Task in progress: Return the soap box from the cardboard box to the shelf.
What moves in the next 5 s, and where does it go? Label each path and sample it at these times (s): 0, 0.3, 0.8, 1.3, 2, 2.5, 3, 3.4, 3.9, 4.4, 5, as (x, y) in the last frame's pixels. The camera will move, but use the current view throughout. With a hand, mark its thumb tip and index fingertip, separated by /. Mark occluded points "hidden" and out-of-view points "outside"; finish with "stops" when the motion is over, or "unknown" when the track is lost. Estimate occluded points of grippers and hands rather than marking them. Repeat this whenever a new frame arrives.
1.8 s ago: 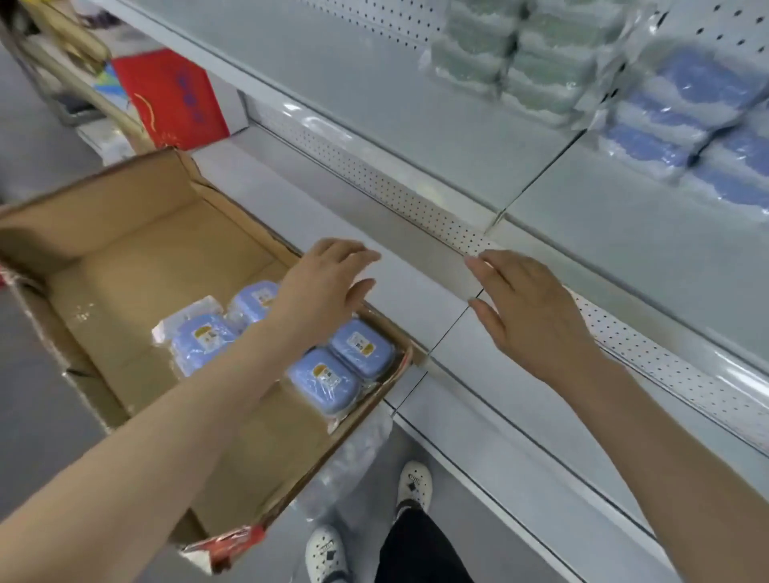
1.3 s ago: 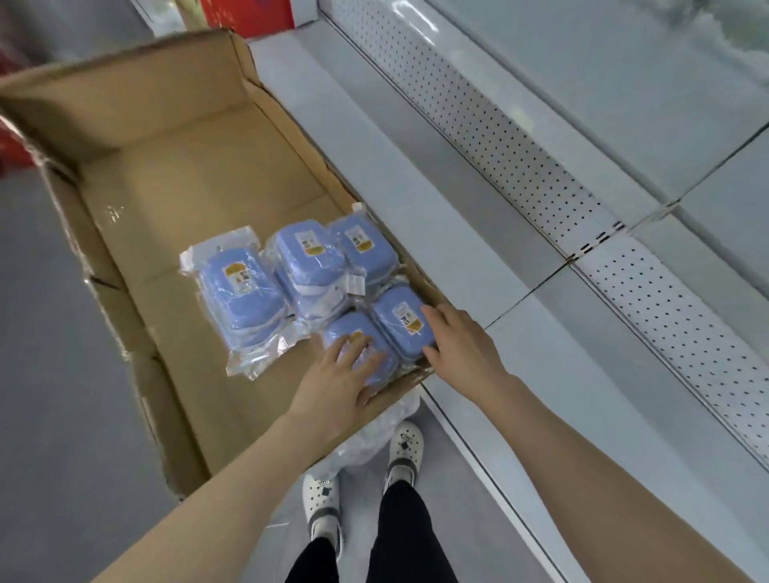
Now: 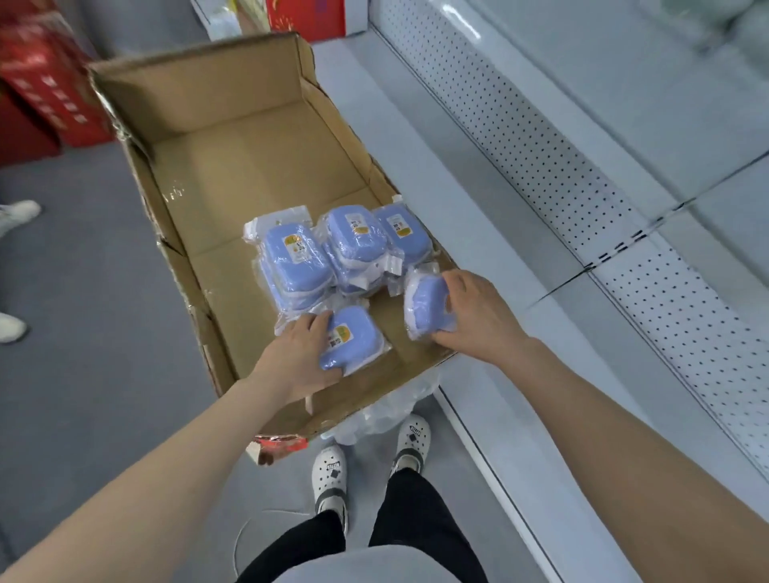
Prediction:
blue wrapped soap box: (350, 338) (434, 275) outside outside outside outside outside stops
blue wrapped soap box: (428, 304) (556, 256) outside outside outside outside outside stops
blue wrapped soap box: (296, 257) (296, 257) (296, 257) (296, 257) (296, 257) (296, 257) (296, 257) (296, 257) (300, 247) (307, 266) (325, 247)
blue wrapped soap box: (354, 233) (354, 233) (354, 233) (354, 233) (354, 233) (354, 233) (354, 233) (354, 233) (346, 222) (390, 241) (402, 229)
left hand: (344, 368)/(330, 310) (430, 311)/(416, 237) outside outside outside outside outside (342, 251)/(350, 217) (306, 288)/(299, 251) (288, 261)/(331, 240) (323, 282)/(323, 228)
right hand: (435, 330)/(445, 286) (525, 288)/(582, 223) outside outside outside outside outside (465, 294)/(477, 256) (337, 246)/(369, 209) (397, 270)/(416, 224) (403, 263)/(433, 204)

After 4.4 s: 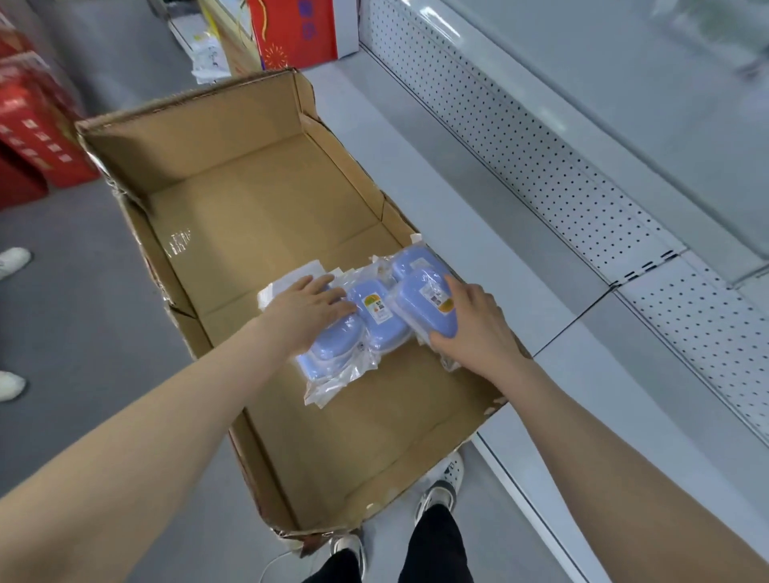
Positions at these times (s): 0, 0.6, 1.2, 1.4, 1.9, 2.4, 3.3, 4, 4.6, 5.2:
blue wrapped soap box: (334, 331) (360, 320) outside outside outside outside outside stops
blue wrapped soap box: (427, 303) (444, 295) outside outside outside outside outside hidden hidden hidden
blue wrapped soap box: hidden (295, 395) (295, 395) (295, 395) (295, 395) (295, 395) (295, 395) (295, 395) (264, 354) (328, 352)
blue wrapped soap box: (377, 311) (377, 311) (377, 311) (377, 311) (377, 311) (377, 311) (377, 311) (377, 311) (374, 318) (399, 377)
left hand: (313, 326)/(357, 298) (359, 356)/(352, 294) (764, 305)/outside outside outside outside outside (350, 406)/(365, 376) (308, 363)/(267, 323) (312, 382)/(336, 323)
right hand: (433, 329)/(449, 276) (443, 325)/(471, 259) outside outside outside outside outside (484, 412)/(478, 375) (380, 349)/(381, 296) (403, 385)/(418, 337)

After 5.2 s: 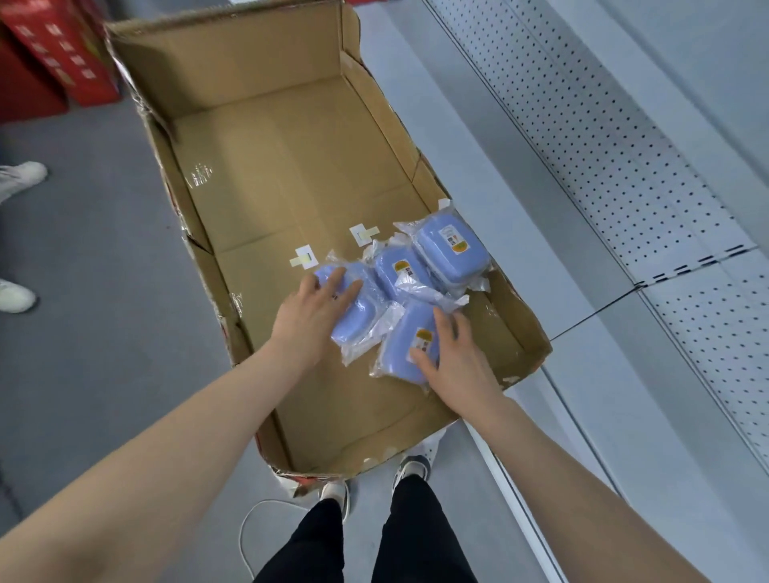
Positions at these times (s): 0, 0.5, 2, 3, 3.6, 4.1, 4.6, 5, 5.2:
blue wrapped soap box: (350, 302) (355, 299) outside outside outside outside stops
blue wrapped soap box: (412, 341) (406, 352) outside outside outside outside stops
blue wrapped soap box: (352, 301) (352, 301) (352, 301) (352, 301) (352, 301) (352, 301) (352, 301) (351, 289) (321, 298)
left hand: (323, 334)/(356, 278) (371, 285)/(338, 247) outside outside outside outside (388, 305)/(400, 269) (370, 335)/(381, 299) (341, 342)/(349, 305)
right hand: (415, 350)/(438, 304) (434, 372)/(420, 324) outside outside outside outside (523, 366)/(532, 319) (409, 310)/(399, 273) (396, 319)/(393, 283)

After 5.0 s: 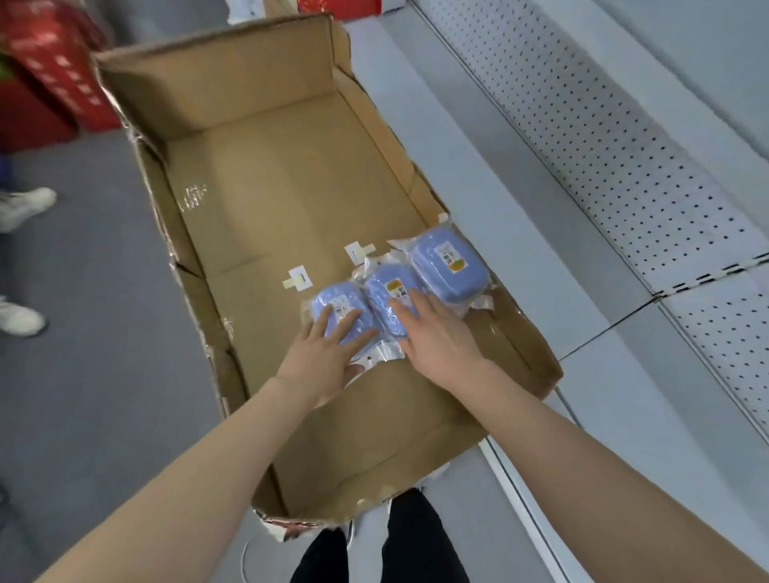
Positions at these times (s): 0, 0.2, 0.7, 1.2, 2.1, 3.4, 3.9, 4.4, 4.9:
blue wrapped soap box: (344, 313) (312, 323) (308, 340) (326, 354) outside outside outside stops
blue wrapped soap box: (395, 296) (392, 301) (391, 355) (416, 355) outside outside outside hidden hidden
left hand: (364, 362)/(375, 323) (333, 370)/(342, 330) (322, 348)/(325, 324) (338, 381)/(310, 326) outside outside outside (647, 253)/(685, 196) (383, 330)/(382, 296)
right hand: (404, 333)/(393, 294) (392, 343)/(388, 305) (424, 372)/(381, 342) (417, 382)/(436, 323) outside outside outside outside (479, 304)/(487, 258)

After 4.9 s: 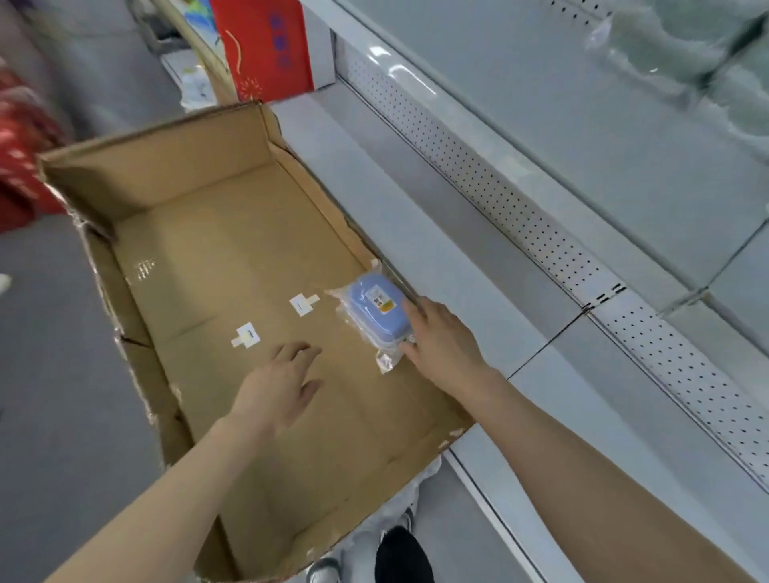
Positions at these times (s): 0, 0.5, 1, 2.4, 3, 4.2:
blue wrapped soap box: (380, 305) (394, 372) (402, 389) (374, 367) (546, 382) outside
blue wrapped soap box: hidden (376, 308) (357, 323) (284, 390) (400, 375) outside
left hand: (320, 376)/(318, 343) (327, 329)/(333, 296) (341, 339)/(353, 304) (284, 417)/(279, 364) (415, 412)/(386, 320) outside
right hand: (404, 340)/(407, 297) (420, 413)/(403, 353) (424, 421)/(411, 368) (364, 386)/(378, 336) (525, 434)/(573, 350) outside

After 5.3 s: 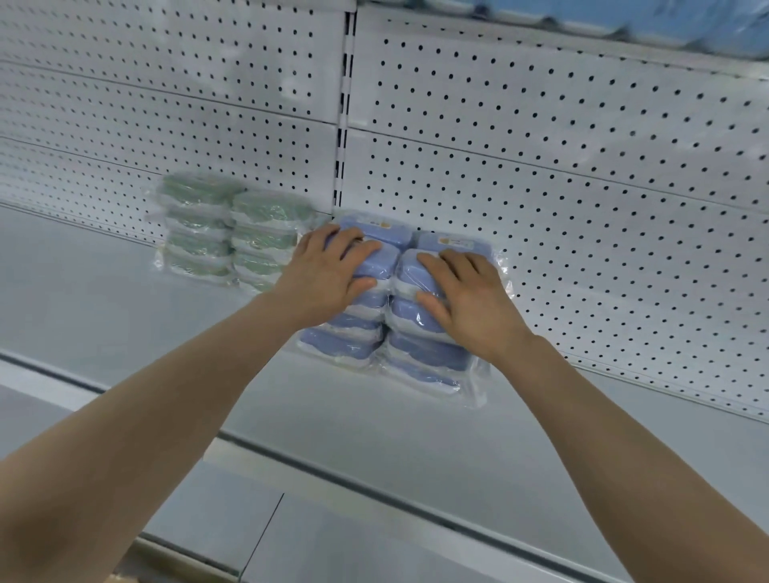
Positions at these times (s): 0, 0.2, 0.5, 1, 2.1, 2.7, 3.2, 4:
blue wrapped soap box: (368, 261) (371, 260) (371, 261) (333, 256) hidden hidden hidden hidden
left hand: (371, 279)/(367, 249) (374, 278)/(368, 249) (369, 283)/(362, 255) (377, 317)/(385, 276) outside outside outside outside
right hand: (424, 287)/(432, 262) (418, 302)/(433, 262) (420, 304)/(435, 263) (459, 331)/(475, 288) unknown

